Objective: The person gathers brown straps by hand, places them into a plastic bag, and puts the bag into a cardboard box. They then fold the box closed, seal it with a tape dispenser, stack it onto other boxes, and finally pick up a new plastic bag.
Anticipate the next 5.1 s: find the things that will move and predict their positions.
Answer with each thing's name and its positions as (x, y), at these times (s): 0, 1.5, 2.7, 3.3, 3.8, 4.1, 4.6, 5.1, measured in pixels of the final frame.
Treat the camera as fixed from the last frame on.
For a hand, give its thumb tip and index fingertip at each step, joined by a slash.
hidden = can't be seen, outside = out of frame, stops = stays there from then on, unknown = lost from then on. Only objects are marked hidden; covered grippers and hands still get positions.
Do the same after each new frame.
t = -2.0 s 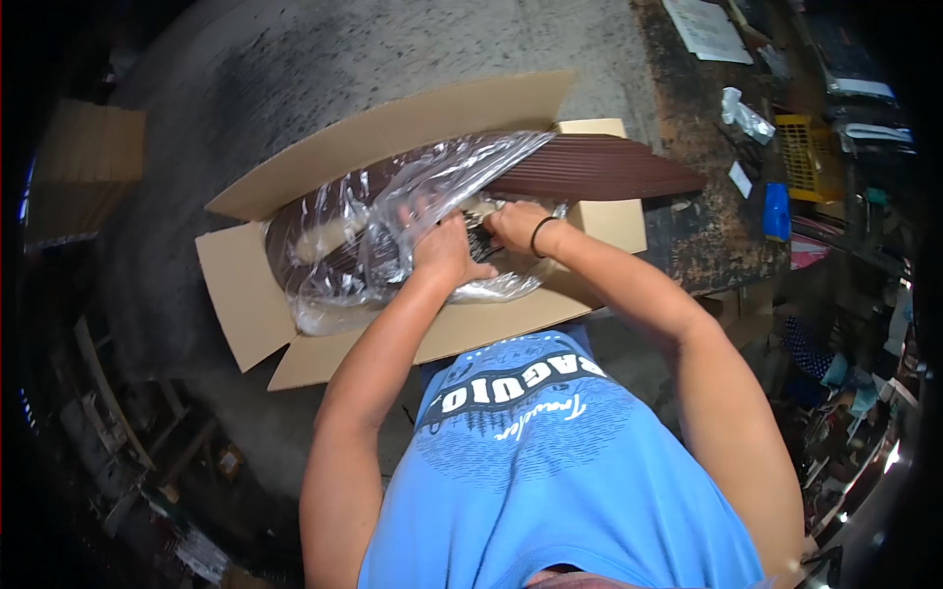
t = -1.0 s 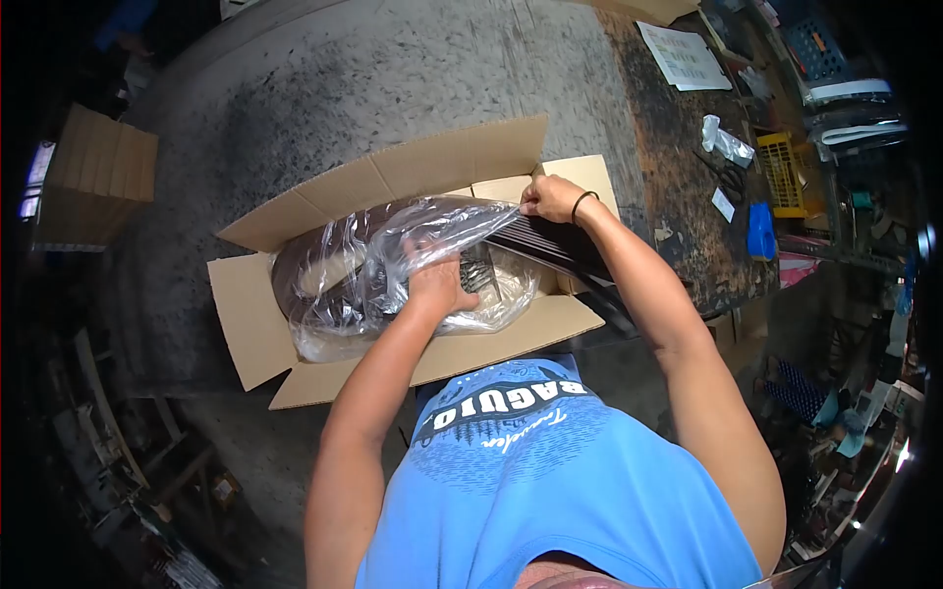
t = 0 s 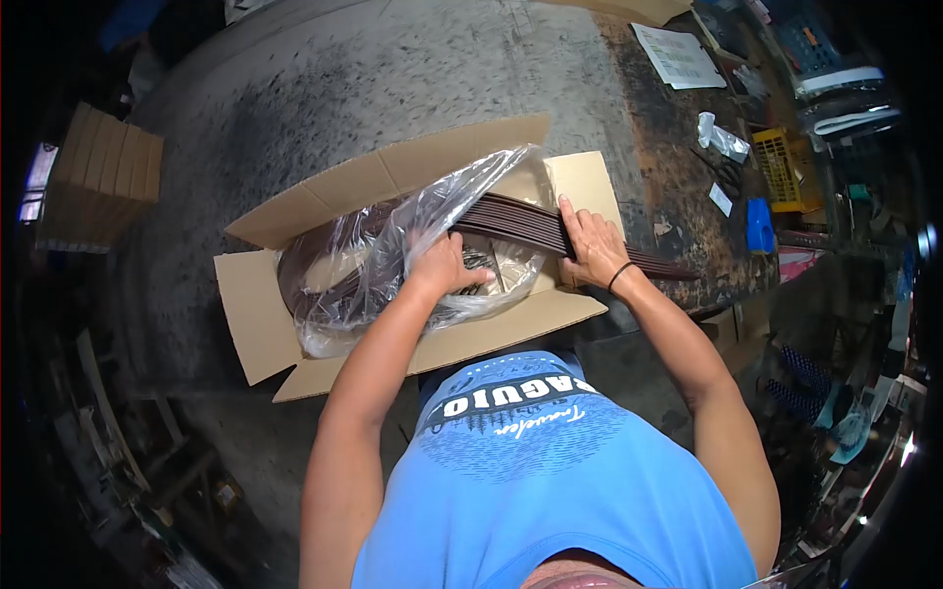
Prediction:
bundle of brown straps: (513, 221) (481, 266) (420, 247) (421, 250) (459, 253) (460, 247) (440, 256) (456, 252)
clear plastic bag: (405, 258) (405, 258) (383, 274) (397, 287) (394, 271) (400, 279) (379, 283) (408, 264)
left hand: (489, 275)/(449, 239) (474, 220)/(460, 222) (407, 283)/(399, 276) (423, 285)/(441, 295) (372, 272)/(392, 280) (464, 242)/(469, 242) (348, 236)/(329, 231) (457, 168)/(458, 156)
right hand: (568, 269)/(567, 202) (493, 294)/(461, 258) (487, 250)/(456, 222) (482, 250)/(454, 219) (494, 292)/(460, 278) (494, 296)/(458, 294) (491, 297)/(463, 293) (501, 302)/(464, 299)

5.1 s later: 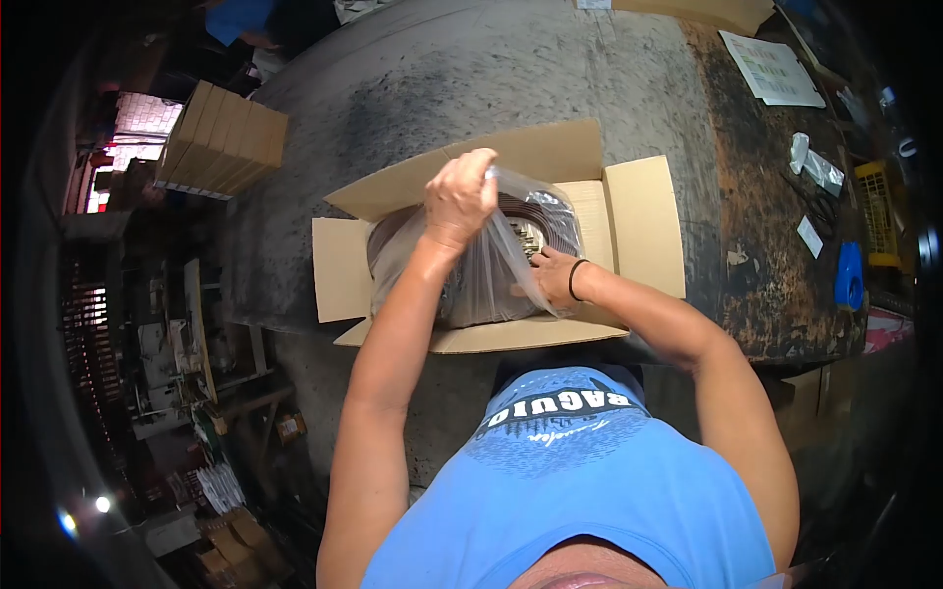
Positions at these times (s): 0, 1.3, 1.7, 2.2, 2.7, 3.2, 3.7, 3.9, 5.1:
bundle of brown straps: (516, 247) (521, 257) (525, 254) (520, 251) (520, 250) (525, 247) (523, 247) (530, 248) (542, 253)
left hand: (491, 168)/(490, 158) (501, 291)/(492, 241) (520, 315)/(521, 262) (571, 286)/(559, 254) (560, 287)/(570, 246) (574, 288)/(585, 254) (571, 283)/(575, 239) (574, 287)/(580, 241) (497, 247)/(493, 254)
right hand: (550, 302)/(517, 292) (551, 288)/(523, 282) (547, 299)/(524, 278) (562, 218)/(554, 221) (591, 269)/(604, 268) (591, 235)/(603, 234) (587, 249)/(597, 260) (613, 249)/(623, 256) (560, 308)/(564, 301)

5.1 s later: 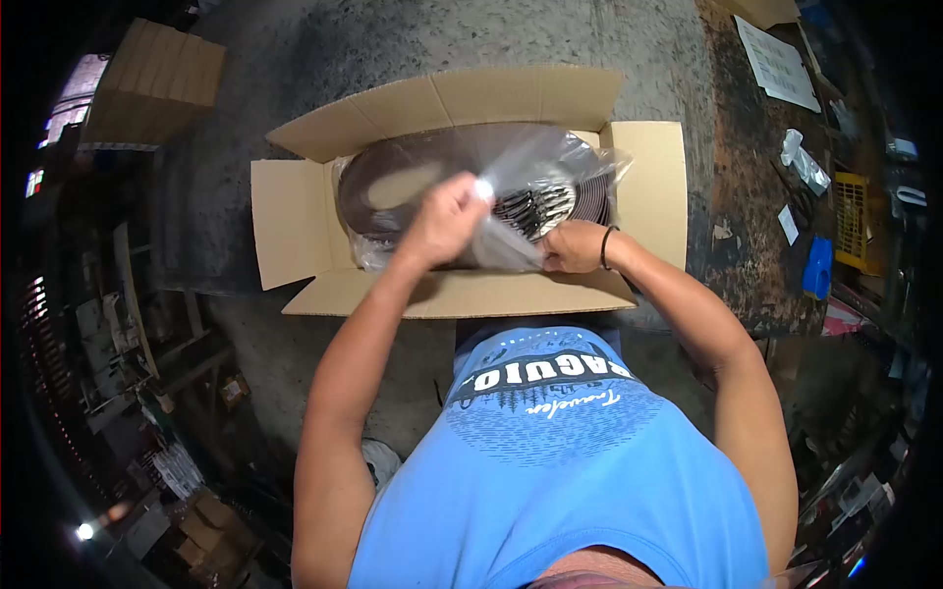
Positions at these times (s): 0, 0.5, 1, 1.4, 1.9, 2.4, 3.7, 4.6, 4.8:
bundle of brown straps: (530, 206) (525, 195) (503, 204) (492, 200) (505, 195) (492, 199) (497, 197) (494, 201) (505, 203)
clear plastic bag: (471, 199) (470, 205) (443, 205) (438, 207) (471, 198) (460, 200) (467, 202) (437, 206) (445, 212)
left hand: (491, 200)/(482, 206) (488, 214)/(483, 212) (511, 216)/(501, 208) (397, 219)/(399, 209) (362, 228)/(377, 207) (327, 219)/(342, 203) (355, 193)/(347, 154) (462, 201)/(465, 193) (452, 194)/(453, 172)
right hand: (550, 269)/(551, 261) (555, 214)/(551, 225) (534, 254)/(538, 249) (532, 251)/(539, 246) (586, 252)/(572, 219) (593, 243)/(580, 207) (583, 246)/(575, 222) (520, 252)/(517, 239) (531, 239)/(525, 227)

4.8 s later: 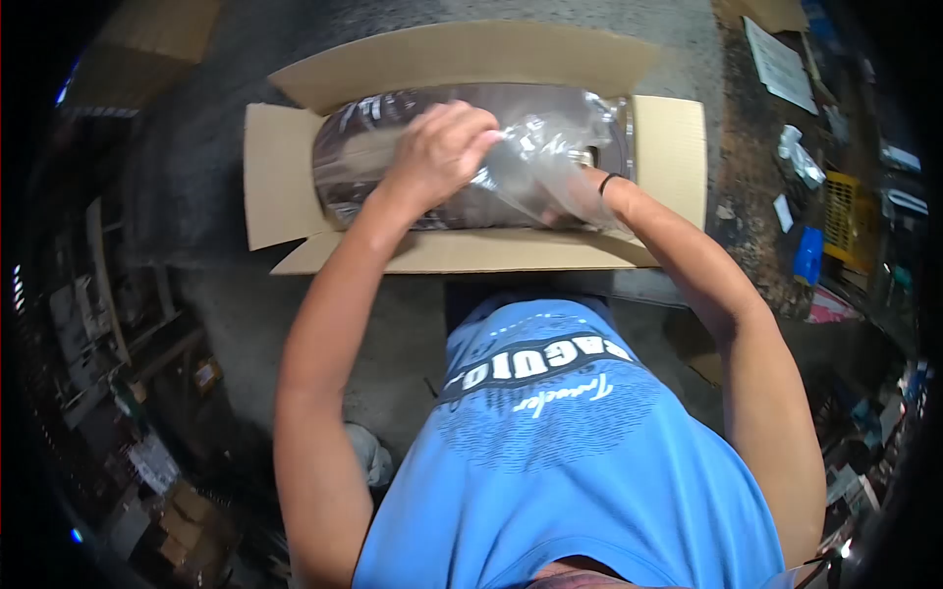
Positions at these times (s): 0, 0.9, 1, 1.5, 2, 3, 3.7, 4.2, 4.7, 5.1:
bundle of brown straps: (523, 165) (506, 162) (498, 169) (488, 160) (485, 159) (498, 161) (495, 164) (508, 162) stops
clear plastic bag: (479, 159) (477, 162) (470, 167) (452, 158) (446, 161) (467, 161) (474, 163) (501, 152) (517, 155) (532, 152)
left hand: (487, 141)/(493, 118) (451, 202)/(432, 158) (427, 225)/(411, 186) (412, 225)/(422, 180) (419, 200)/(424, 195) (344, 179)/(345, 170) (397, 124)/(400, 97) (571, 227)/(569, 161) (578, 170)/(580, 138) (579, 225)/(591, 191)
right hand: (549, 203)/(543, 191) (546, 221)/(545, 207) (505, 202)/(507, 208) (448, 223)/(439, 210) (459, 202)/(461, 196) (501, 204)/(495, 187) (596, 144)/(582, 101) (648, 185)/(640, 185) (603, 189)/(589, 190) (618, 168)/(569, 173)

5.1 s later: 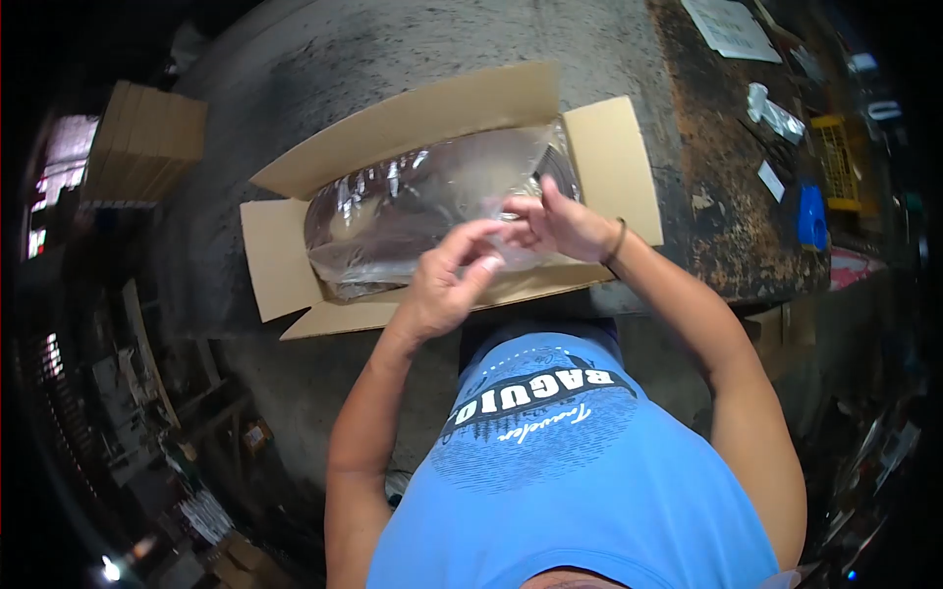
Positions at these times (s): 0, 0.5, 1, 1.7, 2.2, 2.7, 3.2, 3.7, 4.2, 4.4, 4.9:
clear plastic bag: (439, 209) (427, 215) (427, 218) (429, 213) (430, 211) (429, 211) (421, 209) (445, 196) (487, 194) (504, 188) (513, 187)
left hand: (492, 264)/(499, 229) (484, 300)/(484, 275) (398, 198)/(394, 192) (416, 211)/(409, 192) (435, 220)/(424, 192) (443, 245)/(435, 207) (449, 267)/(440, 223) (482, 219)/(485, 217) (549, 243)/(499, 190) (516, 245)/(497, 222) (460, 224)/(466, 216)
right hand: (524, 198)/(491, 214) (566, 191)/(560, 166) (567, 252)/(566, 258) (572, 256)/(578, 256) (571, 255)/(577, 256) (572, 254)/(578, 255) (564, 247)/(560, 238) (579, 262)/(568, 246) (568, 240)/(561, 242) (670, 191)/(663, 185) (763, 189)/(772, 176)

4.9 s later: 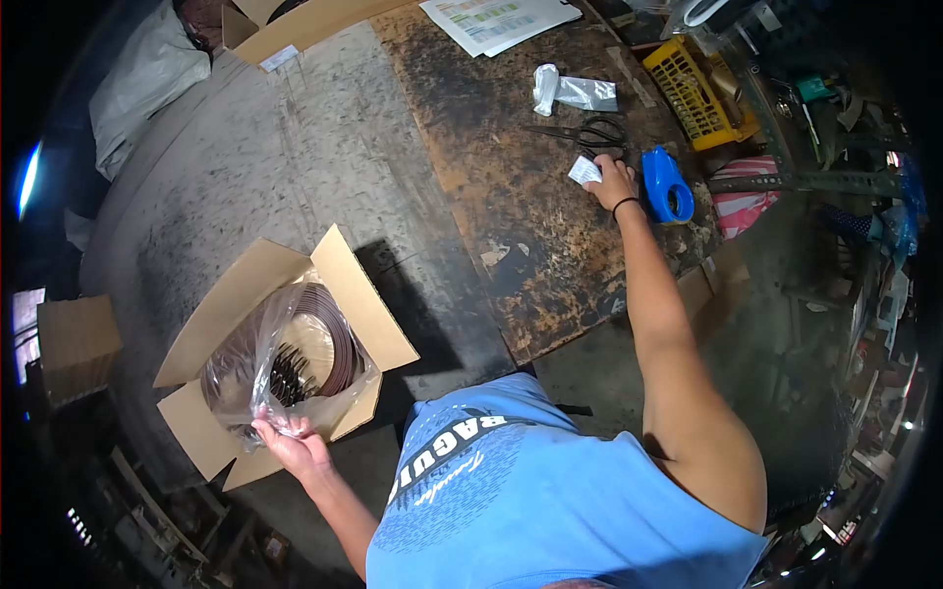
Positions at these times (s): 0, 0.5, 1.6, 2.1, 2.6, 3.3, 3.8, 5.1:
clear plastic bag: (283, 361) (266, 389) (247, 406) (243, 413) (255, 394) (254, 388) (264, 385) (265, 380)
small white paper label: (585, 171) (453, 235) (304, 353) hidden hidden (290, 357) stops
left hand: (252, 416)/(259, 403) (257, 413)/(270, 412) (253, 411)/(266, 409) (264, 408)/(271, 398) (305, 410)/(283, 373) (274, 437)/(263, 411) (243, 437)/(235, 417) (242, 421)/(235, 406)
right hand: (586, 186)/(597, 163) (463, 219)/(451, 210) (301, 339)/(303, 332) (311, 368)/(292, 342) (343, 383)/(356, 380) (353, 360)/(346, 355) (322, 384)/(278, 333) (347, 359)/(345, 352)

